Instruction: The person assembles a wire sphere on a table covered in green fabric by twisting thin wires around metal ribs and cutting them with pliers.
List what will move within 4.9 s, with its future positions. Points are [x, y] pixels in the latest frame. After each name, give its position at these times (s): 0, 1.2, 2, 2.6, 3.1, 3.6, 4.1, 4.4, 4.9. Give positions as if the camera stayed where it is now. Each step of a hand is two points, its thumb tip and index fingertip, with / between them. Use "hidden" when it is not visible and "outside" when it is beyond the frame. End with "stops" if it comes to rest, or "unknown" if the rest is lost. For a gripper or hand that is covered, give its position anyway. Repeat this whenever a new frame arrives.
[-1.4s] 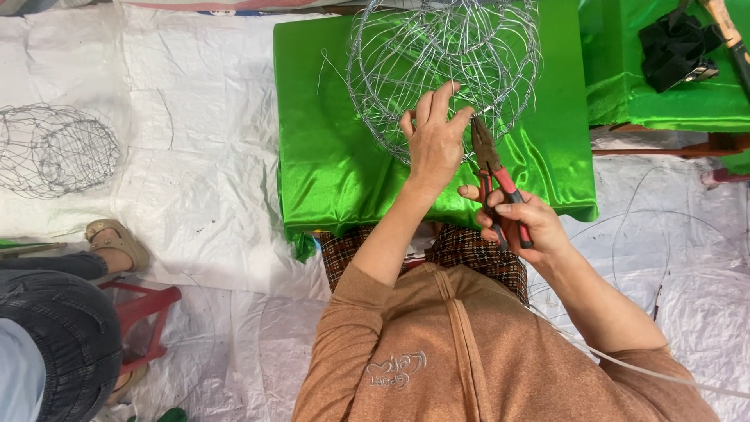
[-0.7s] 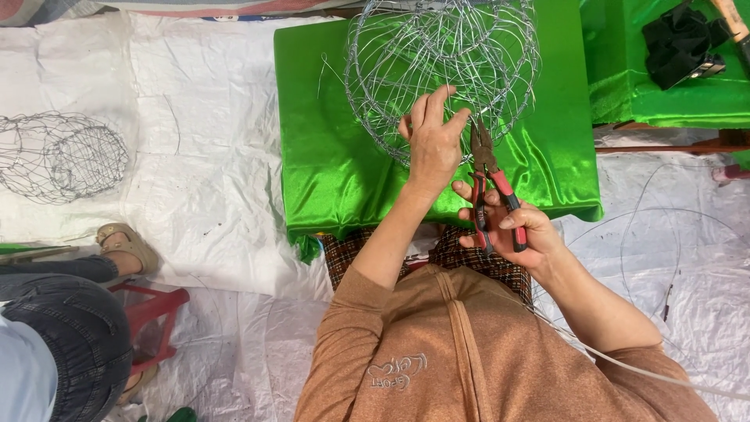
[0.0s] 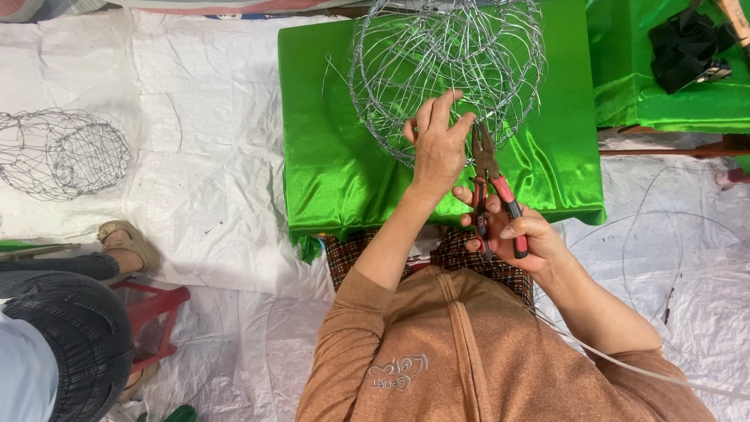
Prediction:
red and black pliers: [489, 178] [491, 179] [494, 180] [487, 184] [481, 205] [535, 163] [515, 123] [513, 124] [506, 121]
left hand: [461, 123]/[470, 120] [457, 124]/[466, 122] [457, 127]/[466, 125] [463, 131]/[469, 129] [456, 126]/[448, 105] [461, 127]/[451, 130] [462, 128]/[460, 137] [468, 132]/[466, 145] [465, 135]/[467, 149]
right hand: [503, 240]/[496, 211] [507, 237]/[501, 213] [515, 231]/[507, 214] [476, 228]/[469, 216] [475, 256]/[458, 232] [547, 203]/[540, 188] [519, 134]/[541, 123] [547, 135]/[551, 127] [533, 124]/[539, 119]

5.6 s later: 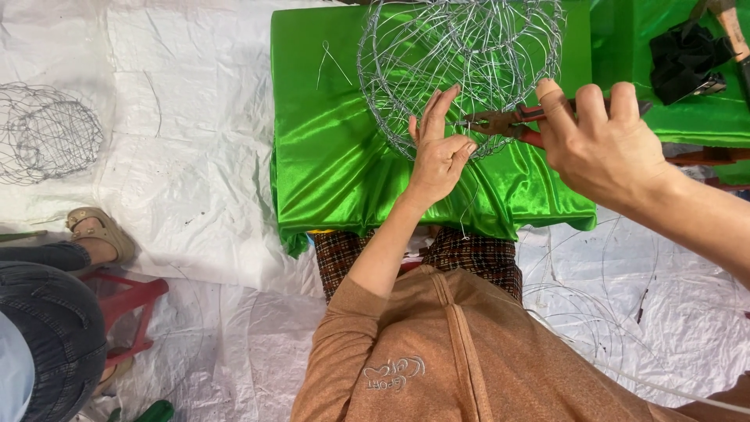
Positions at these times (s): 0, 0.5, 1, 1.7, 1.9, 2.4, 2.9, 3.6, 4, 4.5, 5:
red and black pliers: [521, 122] [524, 129] [598, 140] [568, 143] [565, 136] [606, 154] stops
thin tie wire with hooked end: [471, 193] [490, 191] [492, 184] [475, 174] [475, 174] [489, 172] [484, 159] [494, 172] [493, 120] [469, 120] [468, 115]
left hand: [477, 144]/[475, 156] [483, 146]/[477, 155] [482, 139]/[478, 146] [462, 66]/[460, 62] [463, 66]/[460, 62] [449, 151]/[454, 146] [476, 148]/[478, 125] [469, 134]/[477, 127] [480, 146]/[482, 124] [470, 138]/[466, 126] [459, 140]/[455, 117]
right hand: [547, 124]/[572, 118] [560, 122]/[565, 103] [596, 163]/[619, 151] [532, 170]/[545, 156] [527, 162]/[543, 150] [499, 150]/[496, 142] [490, 170]/[480, 158] [483, 163]/[491, 140] [480, 110]/[505, 115] [479, 114]/[467, 96] [482, 112]/[486, 111]

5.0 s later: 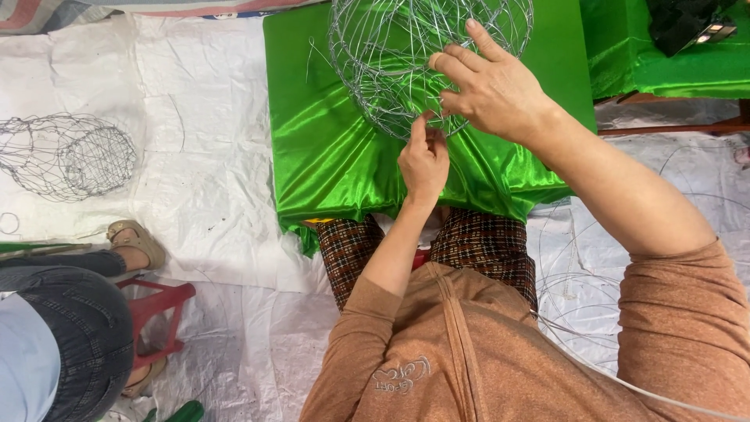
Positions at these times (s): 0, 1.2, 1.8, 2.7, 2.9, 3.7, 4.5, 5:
thin tie wire with hooked end: [443, 110] [450, 104] [455, 108] [456, 116] [457, 113] [474, 124] [477, 133] [482, 134]
left hand: [438, 135]/[430, 113] [426, 103]/[421, 106] [426, 112]/[428, 110] [437, 144]/[429, 126] [430, 142]/[419, 127] [407, 128]/[404, 108] [440, 135]/[430, 131] [442, 139]/[433, 128]
right hand: [452, 105]/[456, 105] [435, 75]/[440, 70] [421, 112]/[435, 74] [414, 98]/[432, 66] [415, 101]/[430, 65] [460, 148]/[458, 141] [462, 140]/[473, 125] [474, 144]/[485, 129]

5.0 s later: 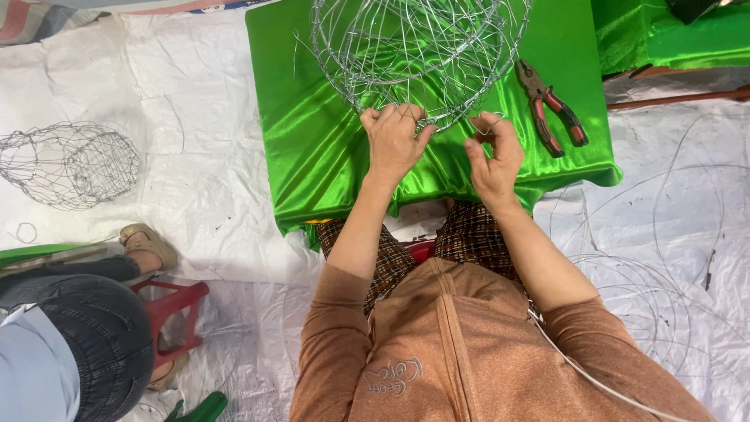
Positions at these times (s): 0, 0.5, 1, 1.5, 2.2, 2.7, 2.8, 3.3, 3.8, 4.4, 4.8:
thin tie wire with hooked end: [475, 124] [455, 109] [457, 85] [471, 68] [470, 74] [468, 76] [465, 81] [452, 92] [436, 108] [448, 138] [444, 133]
left hand: [433, 130]/[422, 120] [435, 130]/[426, 125] [437, 122]/[433, 104] [424, 122]/[432, 110] [443, 113]/[431, 110] [450, 123]/[436, 139] [454, 122]/[450, 132] [458, 124]/[454, 140] [457, 128]/[444, 136] [435, 139]/[438, 108] [443, 142]/[436, 126]
right hand: [466, 136]/[477, 119] [464, 118]/[449, 121] [469, 88]/[457, 105] [484, 38]/[485, 76] [495, 42]/[490, 81] [494, 36]/[485, 72] [490, 41]/[483, 78] [467, 38]/[471, 70] [434, 79]/[441, 102] [450, 145]/[449, 137] [451, 134]/[441, 127]

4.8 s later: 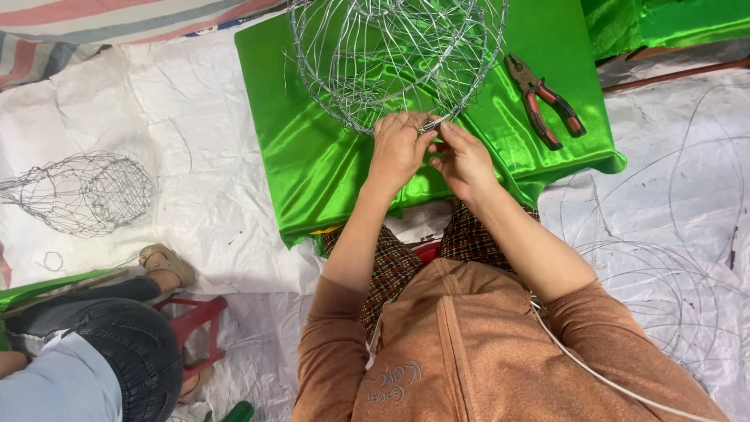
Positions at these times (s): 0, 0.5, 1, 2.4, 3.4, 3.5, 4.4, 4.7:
thin tie wire with hooked end: [438, 127] [438, 132] [447, 132] [438, 129] [438, 131] [437, 131] [440, 140] [472, 175]
left hand: [437, 136]/[429, 121] [437, 141]/[427, 133] [432, 131]/[428, 125] [436, 119]/[433, 114] [435, 132]/[423, 131] [436, 132]/[423, 132] [434, 139]/[422, 144] [440, 144]/[426, 149]
right hand: [445, 127]/[435, 121] [443, 128]/[435, 124] [444, 138]/[447, 125] [434, 128]/[428, 138] [441, 133]/[435, 134] [440, 134]/[435, 134] [437, 143]/[430, 124] [444, 128]/[430, 118]

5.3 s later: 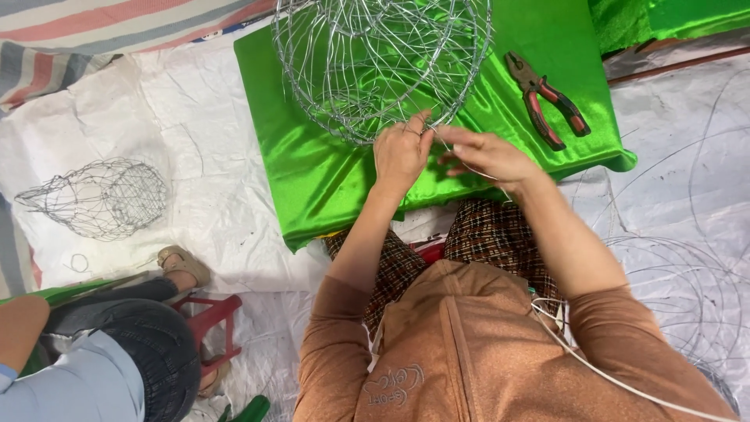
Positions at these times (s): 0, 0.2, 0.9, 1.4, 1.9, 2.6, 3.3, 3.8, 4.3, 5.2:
red and black pliers: [540, 95] [540, 95] [540, 95] [540, 95] [540, 95] [540, 95] [540, 95] [543, 80] [594, 95] [457, 202]
thin tie wire with hooked end: [475, 169] [475, 166] [479, 162] [463, 158] [456, 153] [518, 140] [484, 134] [497, 137] [509, 147] [530, 138]
left hand: [435, 131]/[428, 114] [435, 132]/[429, 117] [444, 122]/[439, 132] [449, 125]/[437, 142] [435, 130]/[437, 114] [435, 129]/[446, 121] [430, 135]/[420, 118] [461, 131]/[461, 118] [468, 134]/[469, 117] [470, 200]/[489, 130]
right hand: [453, 149]/[437, 137] [451, 161]/[449, 155] [461, 135]/[450, 140] [472, 173]/[460, 171] [465, 164]/[457, 163] [456, 144]/[458, 145] [470, 148]/[469, 123] [532, 112]/[554, 98] [594, 109]/[588, 106] [477, 239]/[465, 218]

